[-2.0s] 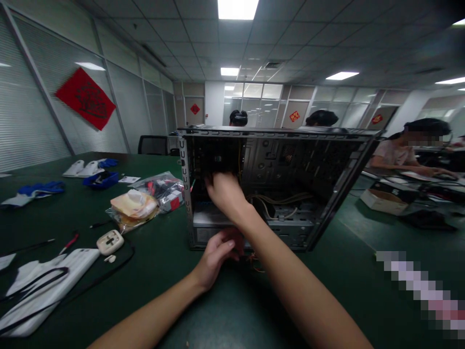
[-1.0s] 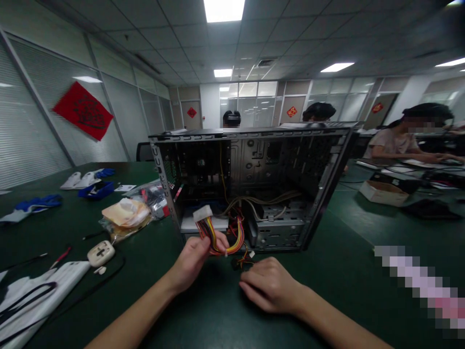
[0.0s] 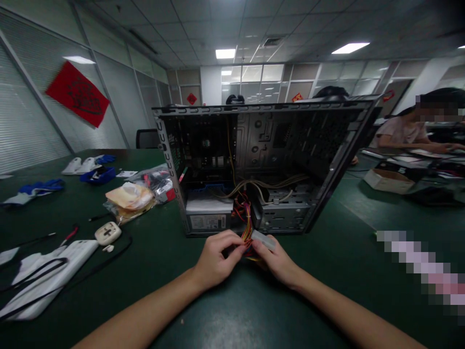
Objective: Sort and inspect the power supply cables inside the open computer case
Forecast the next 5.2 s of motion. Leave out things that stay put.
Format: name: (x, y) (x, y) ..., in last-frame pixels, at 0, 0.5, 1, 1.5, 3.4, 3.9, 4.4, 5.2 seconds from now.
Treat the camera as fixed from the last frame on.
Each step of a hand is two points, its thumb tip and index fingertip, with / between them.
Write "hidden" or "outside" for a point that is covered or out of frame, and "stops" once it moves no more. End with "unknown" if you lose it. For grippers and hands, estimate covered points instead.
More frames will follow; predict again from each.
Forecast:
multicolored power cable bundle with white connector: (249, 239) (251, 240) (250, 240) (251, 242) (249, 247) (242, 237) (235, 228) (238, 240)
left hand: (246, 248)/(248, 251) (249, 248)/(251, 250) (246, 242)/(247, 251) (246, 247)/(249, 250) (248, 264)/(255, 266) (234, 236)/(235, 248) (233, 234)/(234, 236) (234, 252)/(240, 247)

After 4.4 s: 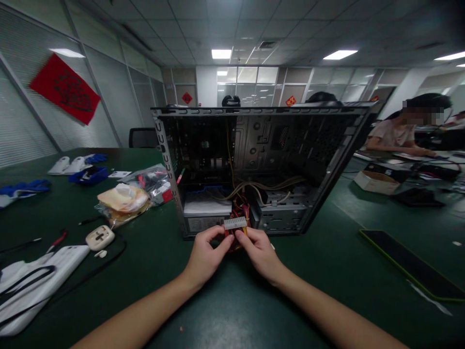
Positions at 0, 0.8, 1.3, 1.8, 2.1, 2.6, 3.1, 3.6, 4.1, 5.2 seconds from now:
multicolored power cable bundle with white connector: (235, 230) (239, 242) (238, 243) (234, 241) (227, 236) (209, 171) (201, 166) (202, 166) (198, 170) (217, 181)
left hand: (233, 236)/(234, 238) (235, 254)/(240, 249) (238, 259)/(241, 247) (236, 253)/(239, 244) (235, 244)/(237, 237) (218, 225)/(222, 234) (225, 233)/(226, 242) (227, 235)/(228, 244) (230, 238)/(230, 248) (203, 190)/(210, 192)
right hand: (237, 231)/(236, 246) (242, 254)/(225, 244) (244, 255)/(225, 247) (246, 255)/(222, 243) (232, 259)/(222, 236) (209, 181)/(214, 187) (203, 167)/(207, 170) (203, 168)/(208, 170) (202, 168)/(203, 171) (252, 243)/(256, 249)

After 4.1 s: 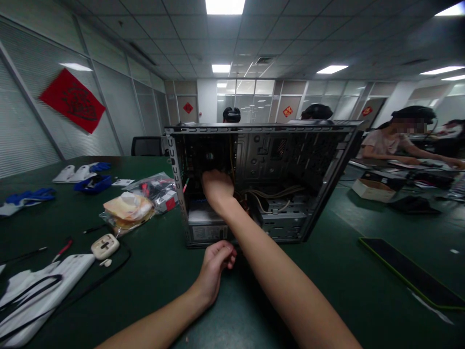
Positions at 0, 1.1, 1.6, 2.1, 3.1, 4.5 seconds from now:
multicolored power cable bundle with white connector: (203, 180) (222, 191) (259, 247) (256, 244) (258, 248) (254, 245)
left hand: (234, 246)/(235, 256) (209, 199)/(216, 202) (259, 265)/(253, 273) (244, 252)/(247, 256) (247, 253)/(248, 255) (246, 252)/(249, 249)
right hand: (206, 178)/(207, 181) (256, 251)/(260, 257) (256, 263)/(260, 271) (251, 247)/(262, 267) (252, 251)/(256, 269) (248, 251)/(265, 267)

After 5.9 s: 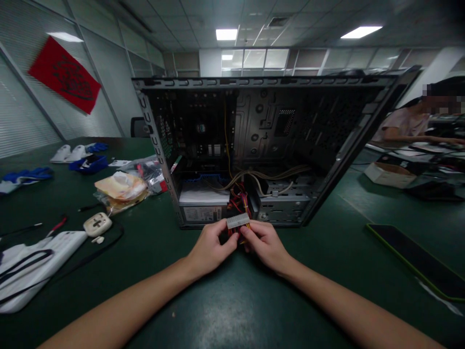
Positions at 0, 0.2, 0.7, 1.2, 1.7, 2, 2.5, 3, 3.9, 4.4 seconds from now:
multicolored power cable bundle with white connector: (238, 226) (235, 228) (235, 225) (240, 238) (236, 236) (236, 227) (236, 230) (231, 223) stops
left hand: (239, 236)/(241, 232) (236, 236)/(240, 234) (237, 233)/(243, 228) (238, 247)/(245, 247) (243, 247)/(249, 243) (240, 238)/(244, 243) (247, 243)/(243, 235) (239, 231)/(240, 229) (240, 233)/(236, 232) (240, 231)/(238, 235)
right hand: (241, 229)/(245, 246) (241, 230)/(245, 249) (241, 228)/(247, 249) (246, 248)/(239, 253) (244, 247)/(239, 256) (245, 239)/(242, 251) (248, 236)/(250, 252) (243, 233)/(244, 242) (243, 236)/(242, 240) (244, 232)/(245, 237)

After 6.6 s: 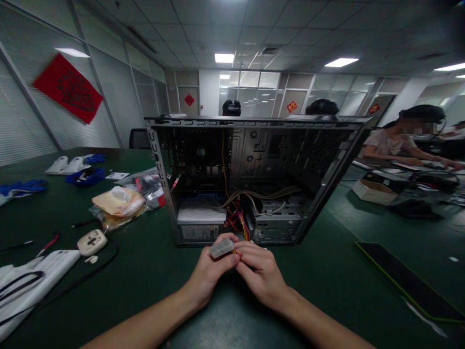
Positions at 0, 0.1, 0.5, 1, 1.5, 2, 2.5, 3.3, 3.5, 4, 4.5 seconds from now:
multicolored power cable bundle with white connector: (226, 248) (227, 248) (231, 241) (234, 240) (231, 241) (231, 237) (229, 238) (232, 241) (232, 243) (224, 243) (196, 180)
left hand: (238, 257)/(238, 244) (238, 257)/(241, 247) (233, 247)/(240, 256) (234, 250)/(241, 261) (233, 247)/(240, 254) (232, 247)/(240, 254) (231, 248)/(237, 257) (233, 250)/(238, 254) (231, 251)/(240, 246) (217, 242)/(236, 239) (224, 253)/(241, 254)
right hand: (234, 260)/(228, 271) (235, 259)/(232, 275) (232, 252)/(234, 268) (236, 250)/(235, 265) (231, 258)/(228, 258) (235, 248)/(231, 248) (234, 248)/(232, 251) (230, 258)/(227, 262) (230, 262)/(225, 266) (224, 260)/(224, 266) (197, 186)/(203, 193)

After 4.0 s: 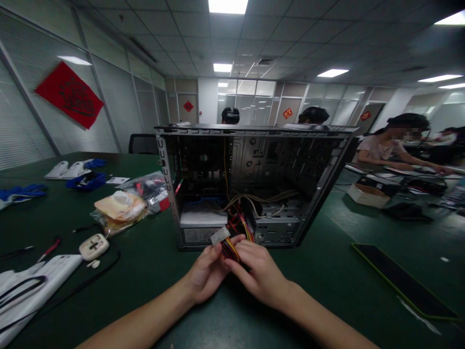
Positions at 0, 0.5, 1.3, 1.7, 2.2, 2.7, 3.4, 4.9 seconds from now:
multicolored power cable bundle with white connector: (227, 244) (199, 184) (201, 178) (200, 179) (201, 179) (205, 189) (212, 207) (220, 245)
left hand: (221, 243)/(239, 241) (228, 254)/(243, 255) (232, 260)/(245, 262) (232, 261)/(245, 263) (232, 260)/(243, 260) (220, 240)/(229, 236) (204, 199)/(216, 212) (236, 253)/(250, 250)
right hand: (228, 261)/(227, 267) (200, 190)/(206, 196) (203, 180)/(208, 186) (204, 182)/(208, 187) (202, 180)/(206, 185) (202, 181)/(203, 184) (261, 271)/(255, 273) (245, 257)/(238, 237)

